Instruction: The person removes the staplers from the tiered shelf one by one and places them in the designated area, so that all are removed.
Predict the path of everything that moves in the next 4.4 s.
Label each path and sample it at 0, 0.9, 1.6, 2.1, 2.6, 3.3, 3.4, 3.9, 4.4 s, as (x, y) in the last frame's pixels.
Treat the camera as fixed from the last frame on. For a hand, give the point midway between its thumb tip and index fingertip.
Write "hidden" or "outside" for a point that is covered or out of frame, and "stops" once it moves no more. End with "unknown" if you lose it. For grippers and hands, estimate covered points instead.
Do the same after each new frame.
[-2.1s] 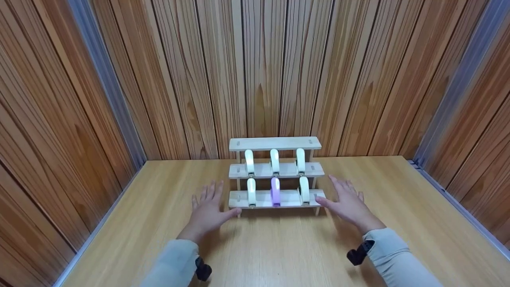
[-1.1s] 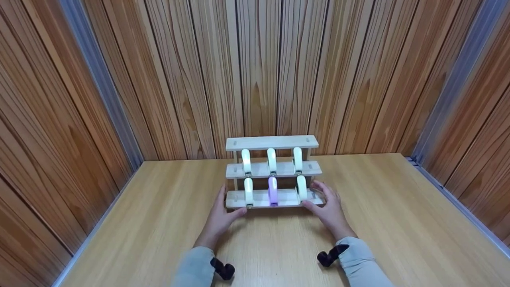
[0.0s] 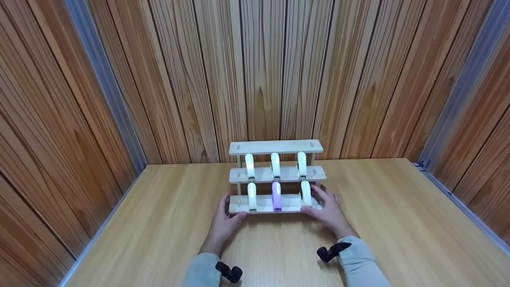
pale green stapler: (306, 194) (306, 194) (307, 195) (309, 198) (311, 200) stops

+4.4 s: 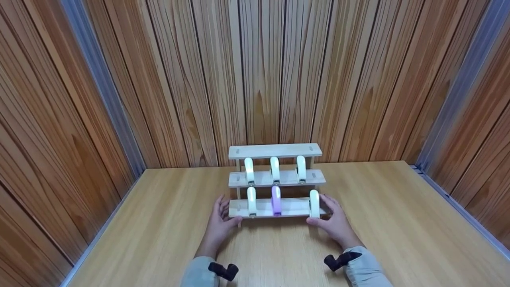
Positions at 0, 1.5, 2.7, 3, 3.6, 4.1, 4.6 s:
pale green stapler: (314, 203) (339, 201) (342, 202) (342, 200) (341, 198) stops
right hand: (318, 206) (342, 201) stops

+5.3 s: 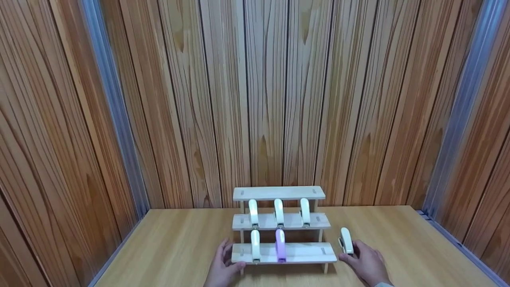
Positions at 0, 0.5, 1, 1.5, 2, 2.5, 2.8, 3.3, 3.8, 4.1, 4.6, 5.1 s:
right hand: (346, 251) (347, 250) (347, 250) (346, 250) (347, 250) (353, 247) (353, 249) (344, 247) (319, 244) (308, 247) (293, 253) (286, 254)

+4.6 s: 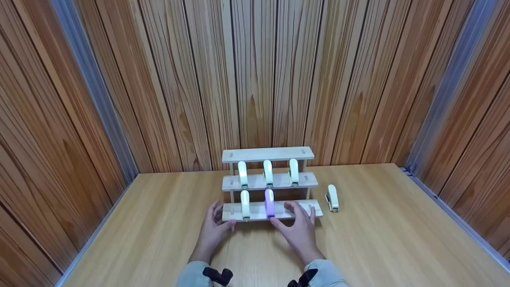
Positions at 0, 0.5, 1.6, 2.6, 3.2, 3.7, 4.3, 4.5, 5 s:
purple stapler: (269, 203) (269, 203) (269, 202) (270, 203) (271, 202) (282, 203) (300, 204) (306, 204) (320, 203)
right hand: (281, 210) (275, 211) (272, 211) (273, 211) (275, 211) (286, 212) (305, 214) (311, 214) (327, 213)

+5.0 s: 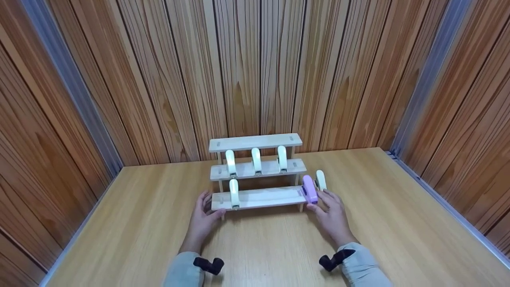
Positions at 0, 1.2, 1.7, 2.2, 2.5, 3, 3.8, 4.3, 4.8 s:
purple stapler: (309, 189) (327, 189) (335, 189) (341, 189) (345, 188) (347, 187) (347, 184) stops
right hand: (316, 198) (332, 197) (340, 197) (345, 197) (349, 195) (352, 193) (350, 192) stops

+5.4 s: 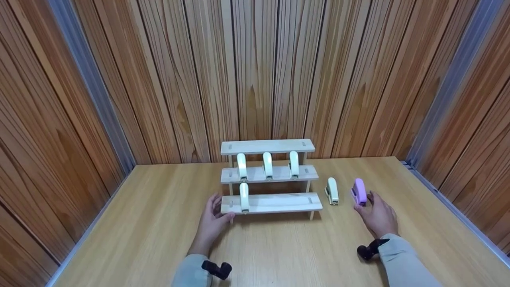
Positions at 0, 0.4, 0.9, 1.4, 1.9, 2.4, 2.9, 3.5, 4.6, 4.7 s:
right hand: (366, 198) (366, 201) (364, 202) (347, 205) (319, 205) (300, 205) (276, 207) (263, 207) (249, 207) (248, 207)

